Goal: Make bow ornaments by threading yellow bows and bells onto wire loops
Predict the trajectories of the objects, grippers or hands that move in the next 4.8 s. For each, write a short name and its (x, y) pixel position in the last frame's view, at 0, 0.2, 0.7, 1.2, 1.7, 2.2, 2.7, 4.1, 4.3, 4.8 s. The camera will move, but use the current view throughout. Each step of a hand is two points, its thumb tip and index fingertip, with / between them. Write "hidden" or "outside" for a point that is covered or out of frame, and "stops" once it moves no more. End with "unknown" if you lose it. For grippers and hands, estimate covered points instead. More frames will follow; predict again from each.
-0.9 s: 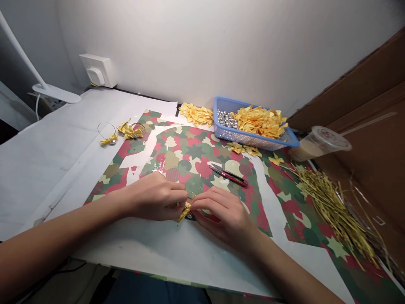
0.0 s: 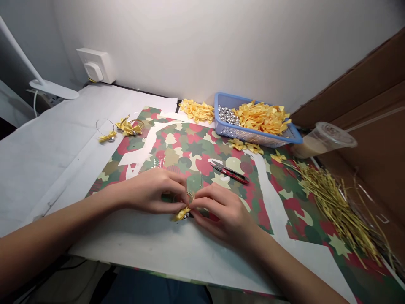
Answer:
yellow bow ornament with bell and wire loop: (184, 214) (185, 217) (187, 224) (188, 225) (186, 218) (184, 217) (186, 211) (186, 218) (188, 214) (191, 221)
left hand: (183, 204)/(188, 211) (186, 208)/(187, 217) (190, 214)/(187, 227) (189, 216)/(186, 230) (186, 208)/(188, 219) (187, 206)/(189, 215) (187, 202)/(187, 206) (190, 205)/(190, 210) (191, 203)/(189, 207) (190, 210)/(188, 215)
right hand: (193, 207)/(190, 209) (193, 211)/(191, 213) (200, 220)/(195, 222) (201, 221)/(195, 225) (196, 218)/(190, 218) (200, 209)/(190, 214) (197, 207)/(191, 210) (196, 217)/(193, 221) (196, 214)/(192, 218) (200, 215)/(198, 218)

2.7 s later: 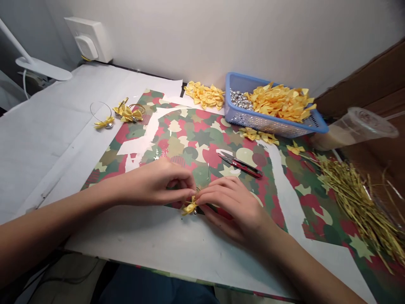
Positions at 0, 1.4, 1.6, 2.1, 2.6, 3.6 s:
yellow bow ornament with bell and wire loop: (190, 207) (191, 214) (193, 210) (196, 218) (194, 199) (187, 190)
left hand: (192, 196)/(191, 201) (195, 200)/(195, 205) (196, 198)/(193, 202) (194, 205)/(192, 211) (201, 207)/(198, 198) (199, 194)/(199, 198)
right hand: (203, 203)/(196, 206) (202, 214)/(199, 219) (202, 210)/(197, 215) (206, 211)/(204, 215) (208, 198)/(208, 200) (213, 194)/(204, 195)

